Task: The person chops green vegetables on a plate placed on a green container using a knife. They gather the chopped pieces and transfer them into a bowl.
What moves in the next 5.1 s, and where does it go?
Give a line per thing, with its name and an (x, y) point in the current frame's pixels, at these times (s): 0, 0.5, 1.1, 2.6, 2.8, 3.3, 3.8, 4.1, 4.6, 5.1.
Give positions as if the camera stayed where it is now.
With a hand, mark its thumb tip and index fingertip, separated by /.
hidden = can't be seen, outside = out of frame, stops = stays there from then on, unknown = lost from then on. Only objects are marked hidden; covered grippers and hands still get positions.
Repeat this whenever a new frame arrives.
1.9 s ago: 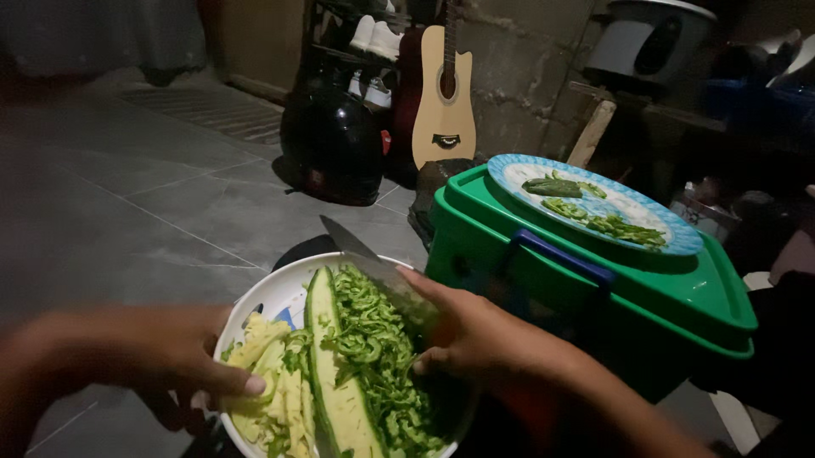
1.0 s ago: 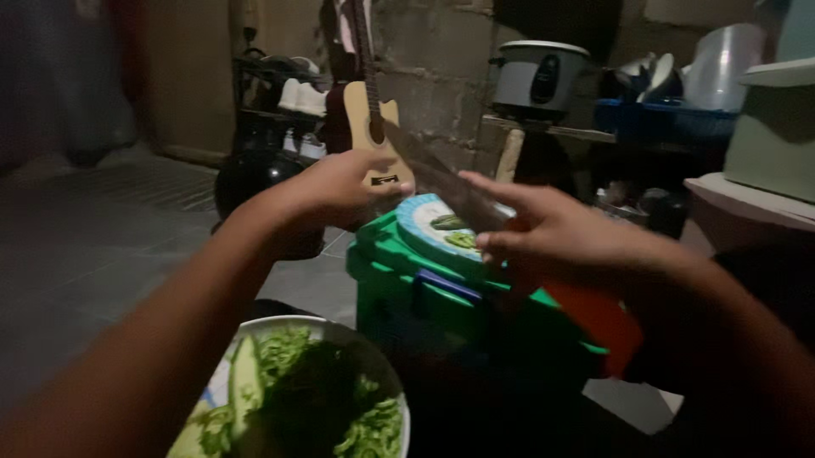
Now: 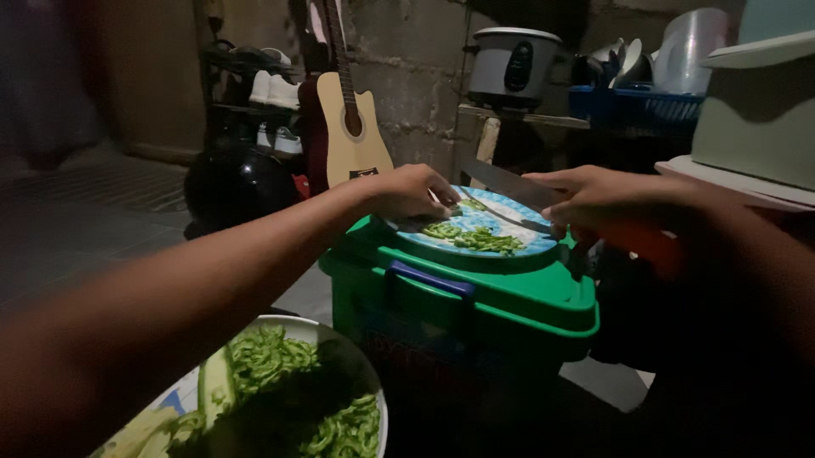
knife with orange handle: (548, 201) (537, 195) (519, 203) (524, 209) (539, 217) (528, 211) (519, 217) (521, 219) (539, 213) (533, 217)
left hand: (451, 214)/(462, 200) (455, 211)/(461, 197) (446, 222)/(448, 210) (454, 214)/(444, 197) stops
right hand: (545, 216)/(534, 177) (537, 214)/(534, 177) (526, 221)/(519, 178) (537, 218)/(522, 182) (573, 232)/(557, 205) (548, 227)/(526, 191) (522, 223)/(542, 229) (567, 256)/(530, 217) (559, 243)/(536, 203) (549, 248)/(534, 207)

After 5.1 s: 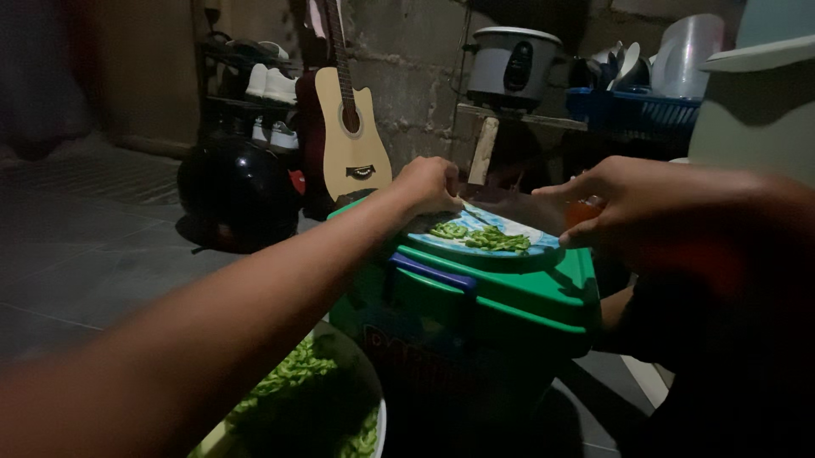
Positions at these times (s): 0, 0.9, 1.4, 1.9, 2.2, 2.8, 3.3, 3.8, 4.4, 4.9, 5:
knife with orange handle: (545, 214) (522, 215) (530, 215) (532, 220) (556, 221) (553, 218) (553, 220) (538, 220) (570, 223) (535, 223) (541, 224)
right hand: (560, 245)/(545, 204) (553, 254)/(518, 213) (548, 246)/(511, 197) (560, 257)/(537, 228) (595, 265)/(553, 217) (595, 238)/(550, 206) (599, 253)/(548, 221) (584, 256)/(548, 228) (601, 236)/(573, 211) (572, 255)/(535, 222) (567, 253)/(539, 223)

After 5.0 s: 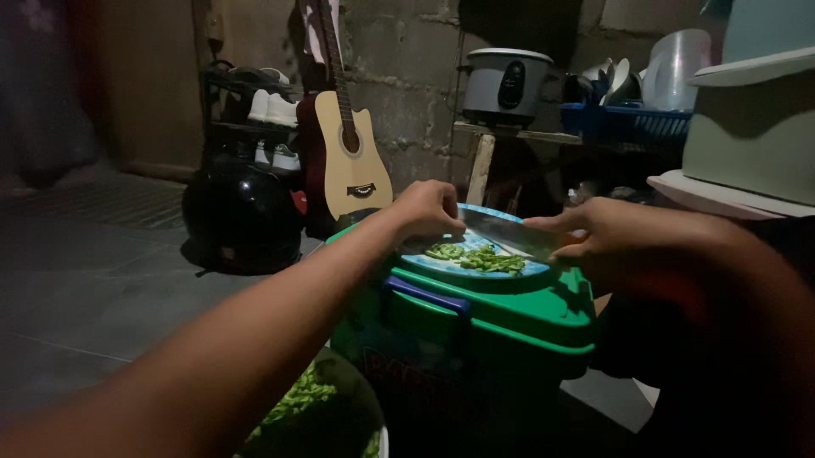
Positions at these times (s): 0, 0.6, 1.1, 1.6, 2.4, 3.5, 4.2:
knife with orange handle: (537, 240) (539, 237) (517, 236) (513, 238) (548, 239) (567, 235) (547, 231)
green lidded storage container: (458, 327) (458, 327) (458, 327) (458, 327) (458, 327) (480, 336) (476, 330)
blue-rimmed plate: (476, 247) (476, 247) (476, 247) (476, 247) (476, 247) (497, 254) (491, 248)
left hand: (461, 231)/(449, 216) (455, 228)/(443, 216) (457, 231)/(445, 216) (455, 233)/(442, 213) (455, 229)/(447, 216) (443, 213)/(436, 217) (442, 214)/(415, 217)
right hand: (565, 269)/(536, 239) (563, 257)/(552, 247) (542, 262)/(515, 241) (544, 269)/(519, 244) (573, 254)/(545, 226) (579, 217)/(604, 247) (566, 216)/(582, 247)

